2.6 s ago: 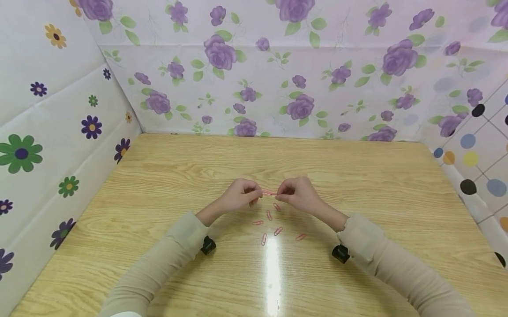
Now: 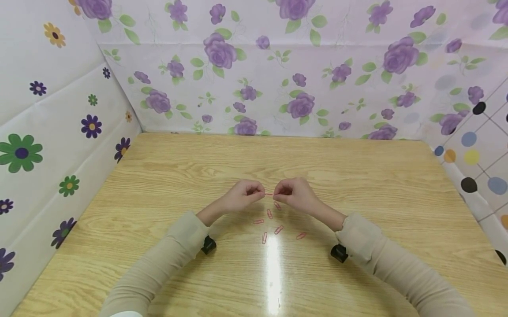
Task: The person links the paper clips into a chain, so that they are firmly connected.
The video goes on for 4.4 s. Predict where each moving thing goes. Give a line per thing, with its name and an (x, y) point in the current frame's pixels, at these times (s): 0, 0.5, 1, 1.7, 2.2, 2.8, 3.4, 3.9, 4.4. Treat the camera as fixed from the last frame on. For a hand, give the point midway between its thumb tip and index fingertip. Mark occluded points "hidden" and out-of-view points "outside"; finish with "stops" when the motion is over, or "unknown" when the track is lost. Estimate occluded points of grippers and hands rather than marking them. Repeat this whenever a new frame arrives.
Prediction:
pink paper clip: (277, 205) (277, 205) (277, 205) (277, 205) (276, 205) (276, 203) (278, 198) (283, 198) (287, 196)
right hand: (271, 196) (271, 197) (275, 199) (273, 204) (270, 204) (272, 205) (274, 201) (280, 197) (282, 195)

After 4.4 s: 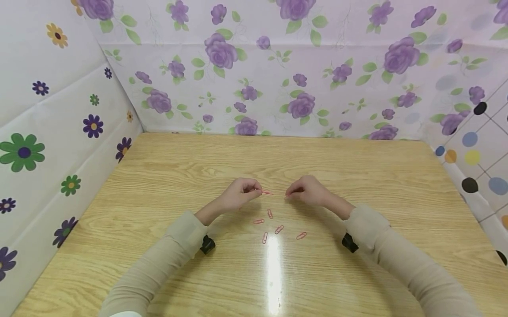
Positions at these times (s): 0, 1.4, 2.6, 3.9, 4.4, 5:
pink paper clip chain: (264, 192) (266, 190) (244, 210) stops
pink paper clip: (287, 195) (277, 194) (277, 193) (273, 195) stops
right hand: (283, 195) (279, 193) (278, 193) (275, 196) (282, 200) (293, 217)

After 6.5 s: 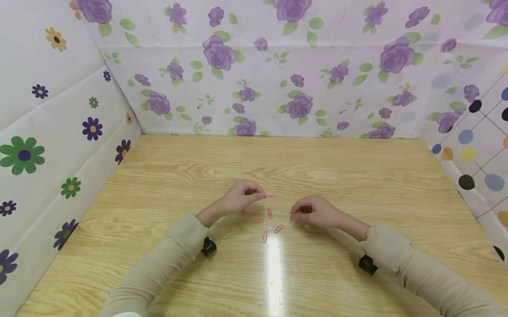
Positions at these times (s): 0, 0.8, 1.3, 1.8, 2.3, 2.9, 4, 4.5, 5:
pink paper clip: (292, 216) (291, 206) (288, 198) (279, 197) (278, 197) (279, 200) (277, 194) (273, 196) (268, 190)
right hand: (289, 215) (289, 204) (285, 197) (275, 195) (275, 195) (276, 199) (278, 192) (275, 194) (271, 188)

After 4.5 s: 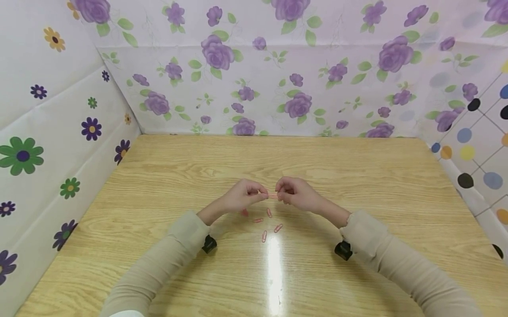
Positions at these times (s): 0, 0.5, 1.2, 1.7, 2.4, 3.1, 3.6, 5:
pink paper clip chain: (245, 212) (244, 209) (241, 203) stops
pink paper clip: (272, 195) (267, 189) (257, 176) (258, 176) (258, 178) (260, 177) (260, 176) hidden
pink paper clip: (269, 212) (269, 212) (269, 212) (269, 211) (272, 187) (265, 179) stops
left hand: (264, 196) (260, 189) (250, 174) (251, 173) (253, 175) stops
right hand: (274, 193) (270, 187) (264, 209) (267, 210) (268, 187) (264, 179) (266, 178) (271, 182)

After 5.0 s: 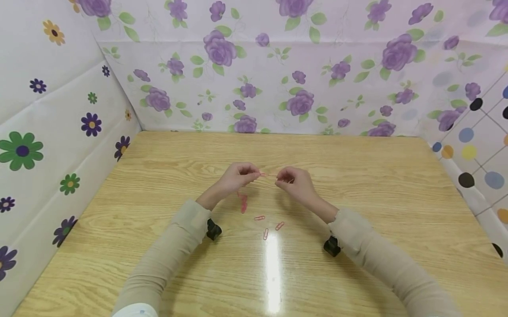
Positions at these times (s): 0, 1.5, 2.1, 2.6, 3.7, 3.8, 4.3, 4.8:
pink paper clip: (279, 225) (280, 225) (277, 220) (277, 199) (267, 179) stops
right hand: (273, 180) (279, 222) (278, 217) (277, 197) (267, 178) stops

